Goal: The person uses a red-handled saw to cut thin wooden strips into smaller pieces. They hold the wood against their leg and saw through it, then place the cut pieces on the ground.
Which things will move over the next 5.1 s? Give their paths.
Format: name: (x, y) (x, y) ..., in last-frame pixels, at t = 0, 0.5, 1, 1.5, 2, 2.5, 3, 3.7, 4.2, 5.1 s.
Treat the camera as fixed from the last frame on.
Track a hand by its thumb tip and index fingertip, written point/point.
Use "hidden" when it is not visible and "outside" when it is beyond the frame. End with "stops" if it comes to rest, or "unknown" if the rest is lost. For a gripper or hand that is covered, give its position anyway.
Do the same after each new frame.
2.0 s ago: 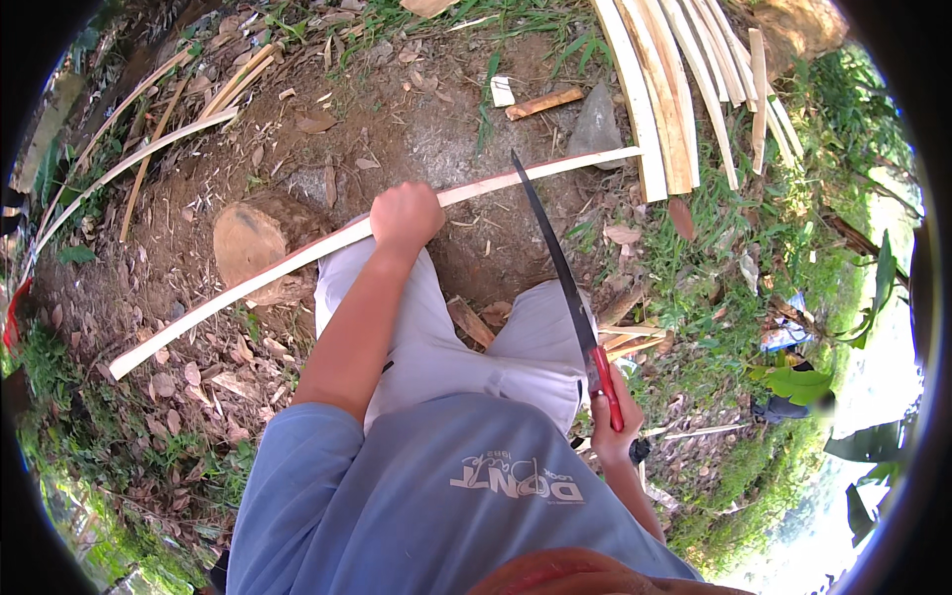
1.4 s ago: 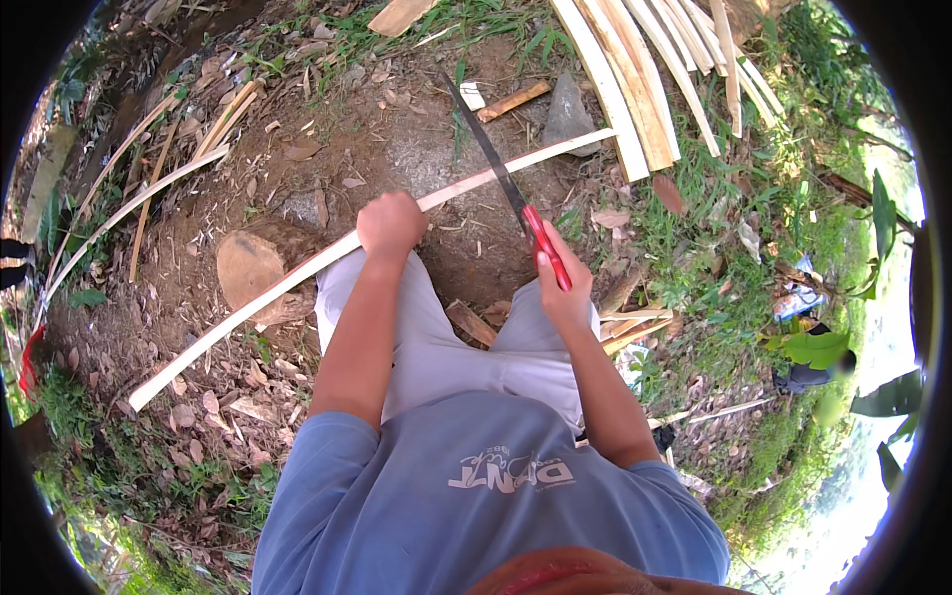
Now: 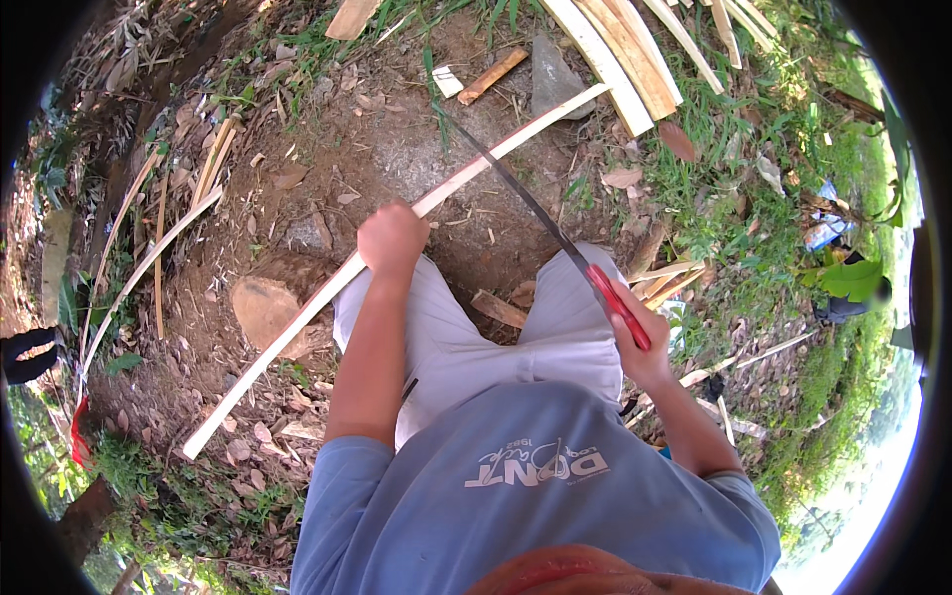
red-handled hand saw: (564, 242) (507, 170) (593, 262) (589, 256) (591, 250) (593, 245) (593, 246) (462, 102) (454, 114) (576, 249)
long thin wooden strip with reddish edge: (382, 244) (379, 238) (376, 245) (376, 243) (374, 246) (373, 242) (372, 242) (364, 249) (364, 252) (369, 243)
right hand: (614, 317)/(616, 282) (548, 230)/(549, 197) (646, 340)/(648, 306) (646, 339)/(647, 305) (647, 334)/(651, 299) (651, 326)/(654, 289) (653, 322)/(657, 284) (504, 136)/(500, 113) (496, 145)/(495, 118) (629, 328)/(632, 294)

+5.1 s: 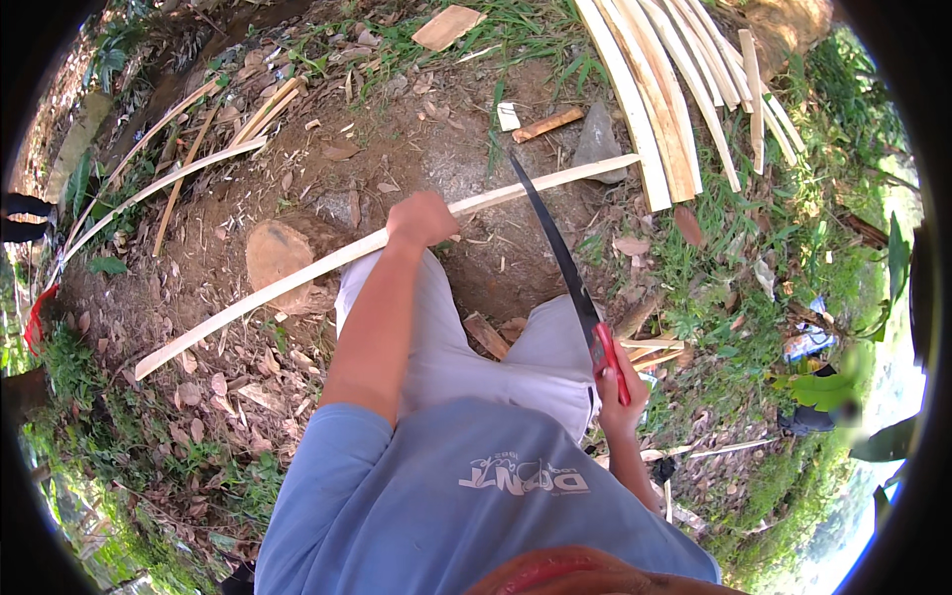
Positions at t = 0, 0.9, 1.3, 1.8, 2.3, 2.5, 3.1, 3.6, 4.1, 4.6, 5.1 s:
red-handled hand saw: (577, 289) (564, 154) (507, 133) (519, 130) (513, 139) (508, 137) (510, 139) (513, 141) (514, 141) (517, 159) (633, 378)
left hand: (442, 224)/(434, 219) (446, 209)/(435, 206) (440, 206)/(436, 209) (442, 206)/(440, 209) (440, 206)/(437, 209) (442, 207)/(440, 209) (445, 205)/(444, 210) (443, 206)/(444, 209) (442, 206)/(442, 211) (431, 205)/(429, 211) (431, 207)/(424, 208)
right hand: (608, 368)/(617, 340) (585, 200)/(589, 175) (529, 159)/(531, 139) (542, 157)/(543, 141) (534, 167)/(536, 147) (533, 170)/(535, 150) (538, 170)/(539, 147) (541, 179)/(543, 157) (542, 188)/(545, 162) (539, 214)/(541, 186) (655, 446)/(664, 419)

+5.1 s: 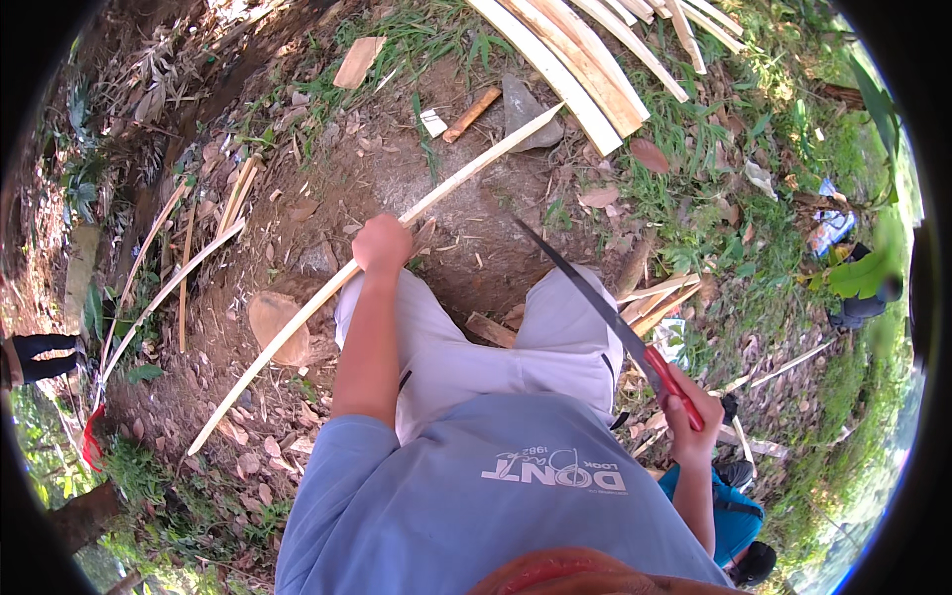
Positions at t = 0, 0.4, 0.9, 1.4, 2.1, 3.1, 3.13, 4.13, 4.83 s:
red-handled hand saw: (626, 333) (649, 305) (607, 295) (573, 269) (531, 223) (535, 250) (541, 241) hidden (536, 110)
long thin wooden strip with reddish edge: (366, 254) (367, 250) (353, 231) (353, 262) (363, 270) (349, 260) (350, 262) (336, 267) (336, 262)
left hand: (395, 232)/(391, 235) (400, 229)/(388, 230) (381, 212)/(365, 212) (383, 234)/(370, 229) (392, 234)/(387, 230) (383, 228)/(373, 217) (381, 230)/(371, 220) (358, 249)/(345, 236) (355, 251)/(345, 238)
right hand: (670, 399)/(674, 367) (679, 376)/(687, 343) (644, 357)/(649, 324) (610, 327)/(617, 294) (571, 244)/(573, 220) (570, 294)/(573, 257) (575, 296)/(579, 257) (501, 125)/(510, 101) (506, 126)/(513, 108)

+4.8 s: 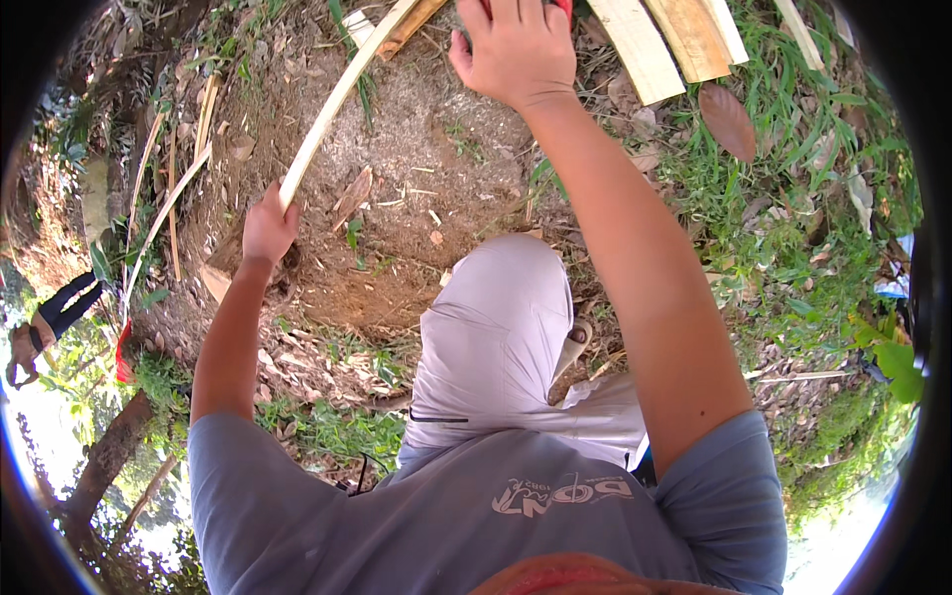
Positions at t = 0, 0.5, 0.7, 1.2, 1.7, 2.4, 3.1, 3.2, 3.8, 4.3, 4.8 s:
red-handled hand saw: (524, 4) outside outside (614, 189) (536, 241) (303, 177) (263, 122) (270, 123) (254, 117) (255, 115) (242, 121)
long thin wooden strip with reddish edge: (271, 220) (272, 205) (274, 204) (273, 218) (255, 215) (253, 221) (248, 219) (249, 221) (253, 218) stops
left hand: (291, 202)/(280, 187) (282, 203)/(270, 191) (290, 196)/(278, 191) (300, 186)/(285, 180) (293, 189)/(273, 192) (302, 183)/(287, 192) (290, 163)/(287, 171) (289, 162)/(288, 169) (290, 161)/(290, 173) (287, 164)/(284, 178) (288, 162)/(280, 180)
right hand: (467, 32)/(476, 2) (461, 26)/(472, 0) (486, 17)/outside (592, 282)/(611, 273) (543, 363)/(572, 333) (355, 247)/(364, 190) (294, 145)/(300, 107) (300, 147)/(304, 107) (275, 128)/(279, 93) (288, 129)/(284, 100) (290, 145)/(279, 115)

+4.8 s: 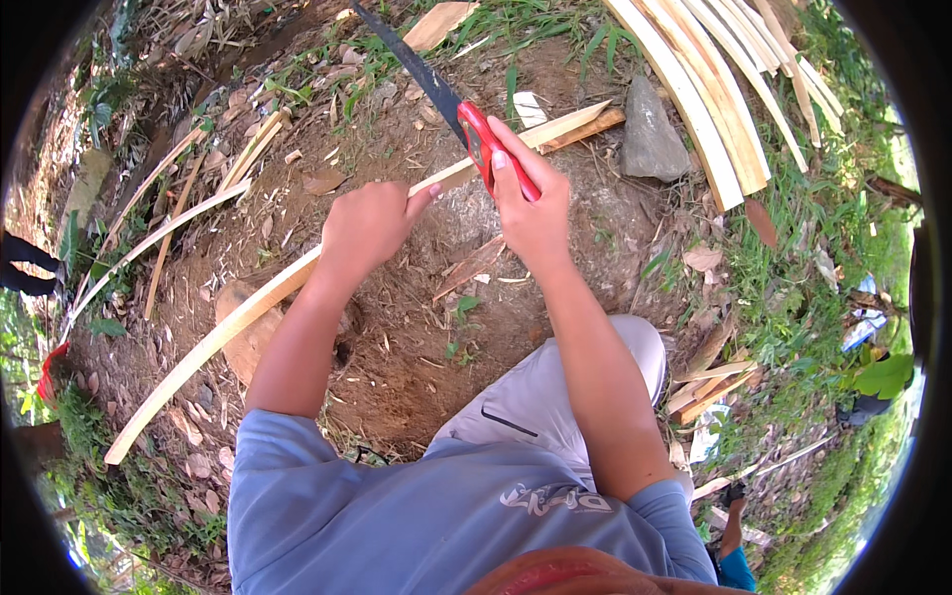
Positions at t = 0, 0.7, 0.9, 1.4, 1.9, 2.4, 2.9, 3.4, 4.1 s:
red-handled hand saw: (451, 107) (448, 117) (471, 114) (462, 112) (445, 112) (469, 120) (467, 118) (464, 115) (531, 205)
long thin wooden strip with reddish edge: (345, 238) (365, 207) (398, 178) (384, 156) (356, 213) (351, 237) (344, 240) stops
left hand: (435, 191)/(392, 216) (410, 185)/(376, 207) (414, 179)/(381, 194) (376, 200)/(388, 147) (413, 184)/(379, 202) (434, 195)/(394, 220) (439, 191)/(398, 217) stops
right hand: (496, 158)/(493, 126) (462, 159)/(460, 122) (475, 155)/(474, 119) (465, 149)/(463, 116) (457, 161)/(457, 117) (489, 178)/(494, 103) (495, 152)/(505, 109) (512, 154)/(511, 125) (585, 275)/(585, 239)

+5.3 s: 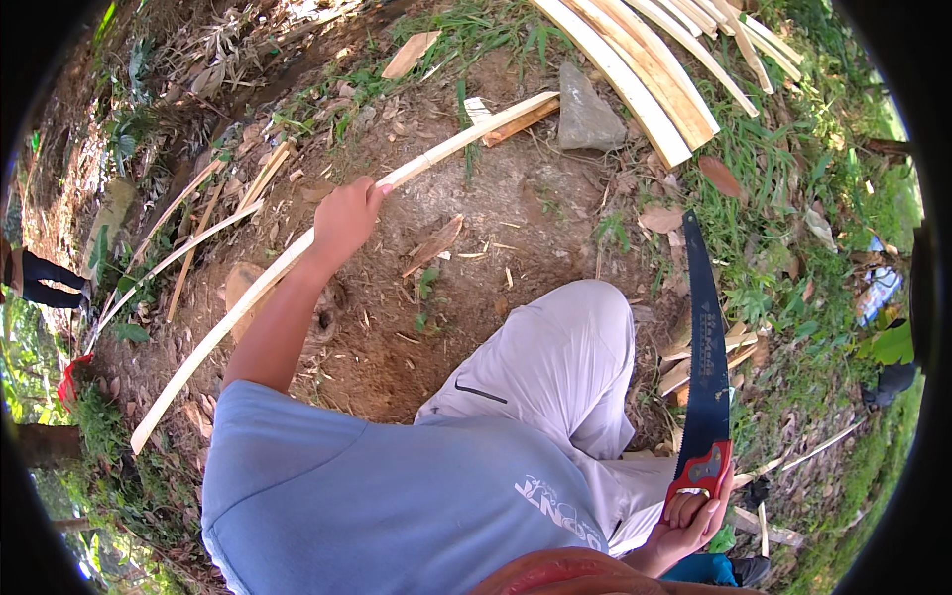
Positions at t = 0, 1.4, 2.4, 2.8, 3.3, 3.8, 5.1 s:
red-handled hand saw: (708, 387) (506, 223) (535, 266) (540, 266) (536, 259) (529, 253) (504, 239)
left hand: (386, 187)/(368, 198) (410, 189)/(390, 200) stops
right hand: (719, 500)/(731, 466) (565, 294)/(567, 259) (597, 351)/(602, 314) (610, 353)/(614, 317) (609, 344)/(612, 306) (609, 330)/(609, 291) (560, 321)/(562, 284)

